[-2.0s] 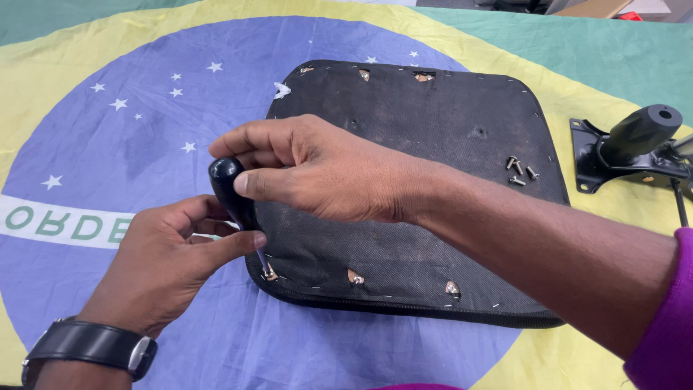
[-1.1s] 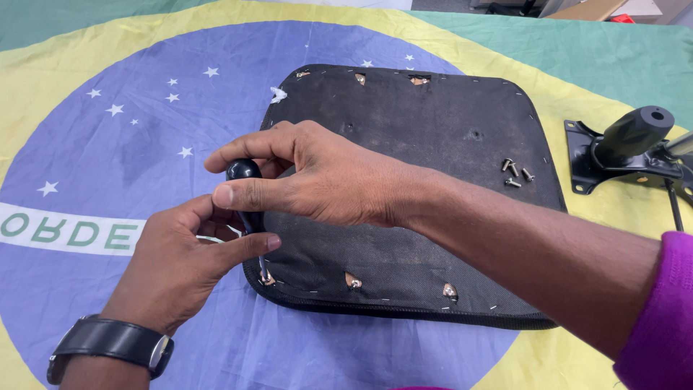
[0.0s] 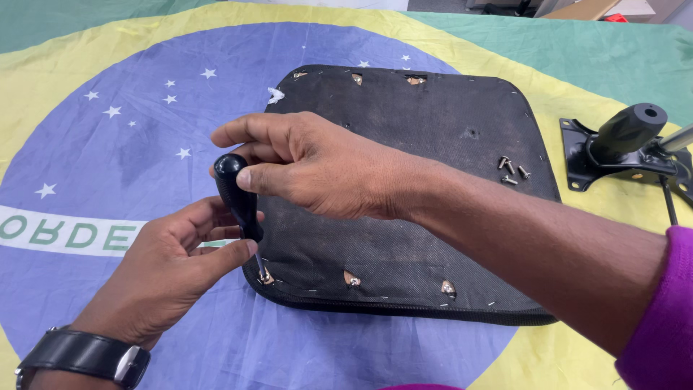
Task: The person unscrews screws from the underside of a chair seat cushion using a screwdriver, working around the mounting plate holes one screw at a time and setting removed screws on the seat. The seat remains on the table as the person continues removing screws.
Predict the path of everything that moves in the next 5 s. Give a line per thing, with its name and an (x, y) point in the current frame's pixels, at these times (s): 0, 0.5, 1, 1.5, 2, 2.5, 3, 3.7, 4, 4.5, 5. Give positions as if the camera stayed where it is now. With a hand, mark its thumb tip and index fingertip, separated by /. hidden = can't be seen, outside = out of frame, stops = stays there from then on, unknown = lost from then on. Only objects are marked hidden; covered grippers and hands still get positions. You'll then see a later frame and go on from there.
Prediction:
left hand: (253, 246)/(254, 219) (268, 247)/(238, 232) (258, 235)/(250, 223) (261, 242)/(258, 216) (267, 245)/(236, 228) (254, 229)/(247, 217) (257, 232)/(255, 203) (261, 236)/(250, 206) (251, 229)/(251, 212) (259, 237)/(260, 213) (270, 243)/(250, 226)
right hand: (240, 176)/(216, 136) (217, 197)/(220, 178) (245, 159)/(225, 154) (232, 180)/(216, 157) (220, 199)/(214, 175) (246, 163)/(223, 148) (237, 175)/(226, 154) (222, 189)/(231, 178) (239, 159)/(226, 130) (238, 184)/(222, 136) (214, 212)/(224, 195)

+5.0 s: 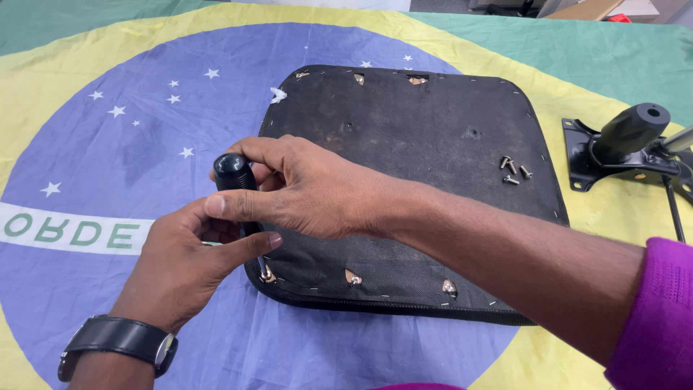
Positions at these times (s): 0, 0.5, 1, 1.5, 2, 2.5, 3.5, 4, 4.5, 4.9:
black-handled screwdriver: (248, 222) (252, 207) (249, 216) (236, 200) (240, 190) (246, 215) (242, 214) (233, 203) (244, 225) (237, 204)
left hand: (273, 240)/(253, 223) (261, 232)/(260, 218) (263, 237)/(256, 218) (268, 237)/(252, 222) (258, 236)/(255, 220) (256, 236)/(260, 219) (258, 238)/(259, 217) (261, 236)/(252, 207) (261, 241)/(246, 222) (255, 231)/(248, 218)
right hand: (218, 207)/(228, 192) (243, 180)/(232, 144) (236, 195)/(225, 143) (205, 213)/(218, 192) (221, 200)/(217, 153) (228, 193)/(215, 159) (225, 189)/(216, 150) (218, 217)/(232, 202) (204, 204)/(222, 201) (226, 173)/(210, 144)

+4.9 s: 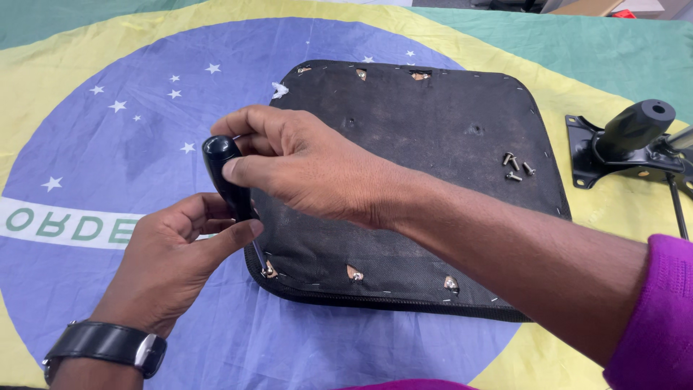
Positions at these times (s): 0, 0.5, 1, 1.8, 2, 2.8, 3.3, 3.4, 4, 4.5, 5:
black-handled screwdriver: (238, 200) (240, 199) (244, 212) (252, 203) (256, 200) (253, 200) (254, 213) (253, 213) (240, 210) (237, 203) (238, 202)
left hand: (256, 228)/(249, 216) (250, 228)/(254, 214) (262, 235)/(252, 210) (254, 229)/(250, 205) (252, 226)/(251, 201) (254, 224)/(258, 211) (261, 233)/(259, 220) (262, 238)/(253, 227) (265, 235)/(246, 221) (252, 235)/(245, 219) (254, 234)/(257, 219)
right hand: (227, 169)/(211, 139) (237, 158)/(213, 131) (220, 187)/(238, 188) (234, 176)/(231, 160) (238, 170)/(236, 155) (237, 174)/(230, 156) (219, 195)/(220, 150) (223, 191)/(216, 151) (211, 199)/(205, 171) (224, 178)/(206, 160) (230, 171)/(208, 149)

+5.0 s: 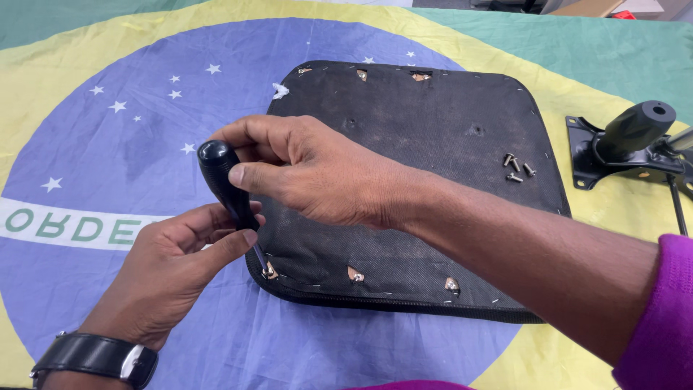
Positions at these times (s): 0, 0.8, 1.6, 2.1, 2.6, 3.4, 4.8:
black-handled screwdriver: (237, 203) (239, 214) (249, 218) (244, 200) (246, 217) (247, 219) (241, 211)
left hand: (253, 235)/(256, 219) (263, 239)/(250, 222) (268, 241)/(250, 217) (264, 238)/(252, 212) (259, 239)/(258, 225) (269, 237)/(248, 224) (254, 235)/(256, 222)
right hand: (228, 171)/(207, 149) (221, 189)/(207, 161) (205, 198)/(203, 162) (213, 201)/(207, 159) (223, 195)/(213, 166) (208, 200)/(231, 199) (224, 192)/(209, 153)

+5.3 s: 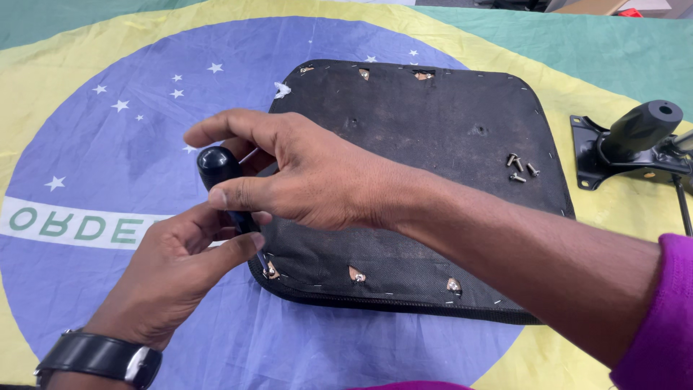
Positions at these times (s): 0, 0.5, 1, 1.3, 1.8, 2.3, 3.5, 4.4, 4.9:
black-handled screwdriver: (240, 217) (249, 218) (249, 216) (235, 210) (239, 214) (233, 196) (241, 218) (254, 209) (262, 204)
long metal screw: (269, 274) (269, 274) (269, 274) (269, 274) (269, 274) (269, 274) (269, 274) (270, 270) (266, 257)
left hand: (261, 241)/(258, 221) (263, 241)/(254, 219) (267, 240)/(246, 217) (257, 239)/(260, 219) (271, 243)/(258, 218) (261, 241)/(246, 214) (245, 239)/(246, 217) (274, 270)/(267, 263) (267, 240)/(260, 247)
right hand: (206, 199)/(189, 140) (213, 200)/(195, 161) (208, 197)/(199, 159) (226, 189)/(201, 137) (204, 206)/(195, 169) (200, 204)/(227, 210) (213, 204)/(199, 160) (218, 194)/(213, 169) (228, 181)/(238, 174)

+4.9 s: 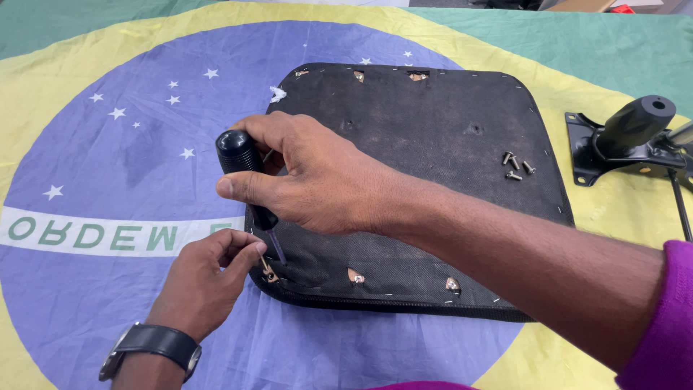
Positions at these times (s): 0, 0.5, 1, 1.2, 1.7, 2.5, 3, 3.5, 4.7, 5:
black-handled screwdriver: (258, 208) (277, 197) (281, 210) (283, 220) (286, 267) (283, 282) (288, 286) (291, 288) (283, 272) (290, 245)
long metal screw: (263, 261) (310, 321) (310, 321) (310, 321) (310, 321) (310, 321) (310, 321) (310, 321) (303, 317) (310, 311)
left hand: (265, 244)/(258, 251) (271, 252)/(269, 245) (304, 304)/(280, 278) (307, 303)/(284, 276) (292, 290)/(280, 282) (279, 279)/(273, 273) (284, 275)/(272, 275) (281, 275)/(274, 272) (277, 273)/(270, 270) (281, 269)/(271, 265)
right hand: (223, 187)/(233, 179) (243, 179)/(262, 176) (250, 184)/(265, 190) (251, 197)/(268, 203) (265, 256)/(265, 233) (280, 270)/(274, 253) (281, 284)/(276, 262) (284, 287)/(281, 265) (275, 260)/(272, 241) (274, 231)/(284, 215)

